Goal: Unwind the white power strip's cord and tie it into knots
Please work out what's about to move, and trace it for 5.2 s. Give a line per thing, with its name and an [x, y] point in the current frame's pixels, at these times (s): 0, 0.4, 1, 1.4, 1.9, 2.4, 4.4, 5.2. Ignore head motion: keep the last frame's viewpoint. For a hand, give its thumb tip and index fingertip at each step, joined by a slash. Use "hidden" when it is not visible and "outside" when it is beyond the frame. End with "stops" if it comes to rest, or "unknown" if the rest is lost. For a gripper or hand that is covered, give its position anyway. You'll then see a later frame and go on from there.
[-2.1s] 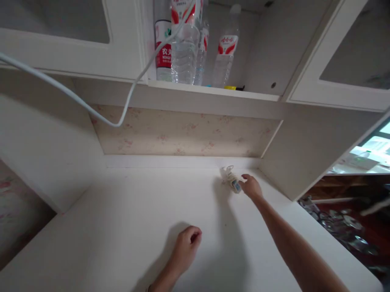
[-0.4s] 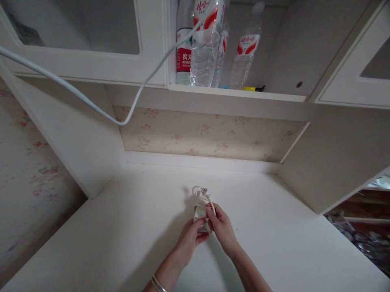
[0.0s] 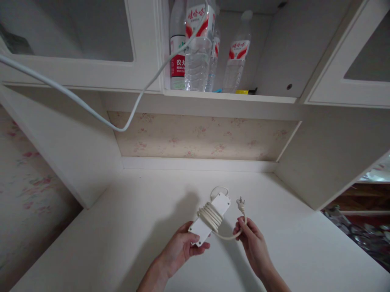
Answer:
white power strip with cord: [209, 218] [222, 253] [195, 251] [170, 211] [173, 214] [198, 248] [132, 207] [150, 237]
left hand: [200, 240]/[204, 228] [197, 258]/[206, 241] [170, 245]/[180, 233] [157, 218]/[160, 209] [156, 223]/[162, 220] [170, 241]/[181, 229] [113, 216]/[115, 209] [134, 219]/[142, 217]

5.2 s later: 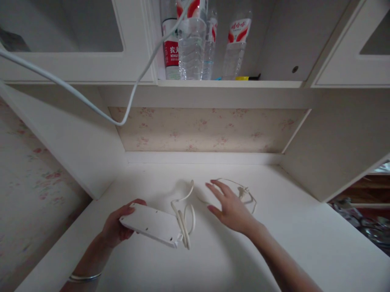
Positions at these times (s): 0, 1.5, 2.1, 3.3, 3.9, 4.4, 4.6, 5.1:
white power strip with cord: [152, 225] [125, 230] [137, 192] [144, 193] [143, 194] [142, 193] [141, 193] [139, 195]
left hand: [136, 209]/[144, 207] [109, 216]/[116, 211] [129, 197]/[125, 193] [141, 199]/[141, 195] [217, 237]/[221, 234] [180, 195]/[180, 194] [190, 194]/[190, 192] [211, 197]/[202, 183]
right hand: [214, 207]/[208, 186] [250, 173]/[248, 176] [212, 222]/[211, 230] [259, 202]/[257, 197] [234, 200]/[237, 204] [276, 171]/[271, 178] [241, 200]/[253, 212] outside/[232, 287]

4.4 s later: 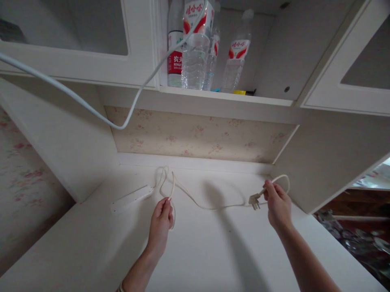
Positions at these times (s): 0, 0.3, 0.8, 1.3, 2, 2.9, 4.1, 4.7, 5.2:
left hand: [172, 202]/[172, 201] [182, 202]/[182, 199] [204, 205]/[194, 190] [215, 217]/[217, 218] [207, 215]/[211, 215] [184, 189]/[186, 195] [162, 194]/[159, 202] [151, 200]/[149, 204] [163, 223]/[165, 220]
right hand: [266, 182]/[262, 189] [233, 209]/[243, 223] outside [197, 164]/[196, 174] [206, 198]/[210, 199] [187, 205]/[193, 196] [292, 201]/[294, 208] [269, 206]/[269, 214] [196, 227]/[193, 222]

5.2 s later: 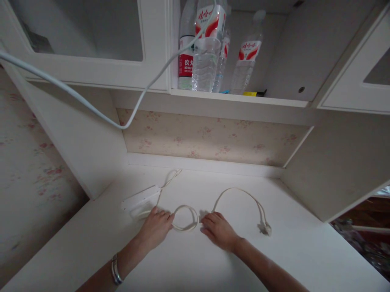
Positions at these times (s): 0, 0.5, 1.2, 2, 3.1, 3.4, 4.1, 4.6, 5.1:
left hand: [171, 222]/[173, 220] [158, 195]/[158, 198] [177, 192]/[179, 191] [201, 199]/[207, 211] [210, 222]/[202, 233] [208, 222]/[204, 228] [199, 206]/[202, 210] [195, 202]/[195, 203] [196, 200]/[197, 205]
right hand: [203, 229]/[200, 223] [231, 199]/[232, 200] [236, 180]/[233, 189] [232, 164]/[228, 171] [236, 188]/[243, 180] [208, 224]/[199, 209] [212, 202]/[213, 203] [195, 219]/[195, 216] [196, 209]/[202, 202]

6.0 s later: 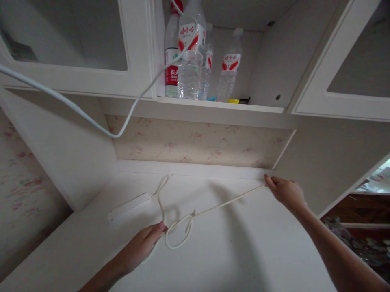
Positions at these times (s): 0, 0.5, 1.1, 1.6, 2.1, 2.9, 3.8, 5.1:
left hand: [162, 223]/[167, 234] [164, 229]/[152, 240] [172, 245]/[171, 248] [176, 223]/[179, 237] [183, 227]/[182, 241] [176, 228]/[184, 224] [176, 233]/[191, 227] [176, 224]/[185, 234]

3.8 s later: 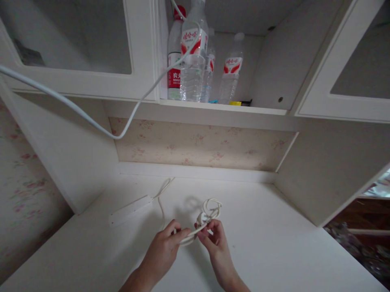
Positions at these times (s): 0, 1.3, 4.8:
left hand: [178, 237]/[193, 231] [178, 227]/[187, 238] unknown
right hand: [202, 229]/[204, 225] [199, 227]/[202, 231] [196, 221]/[196, 224]

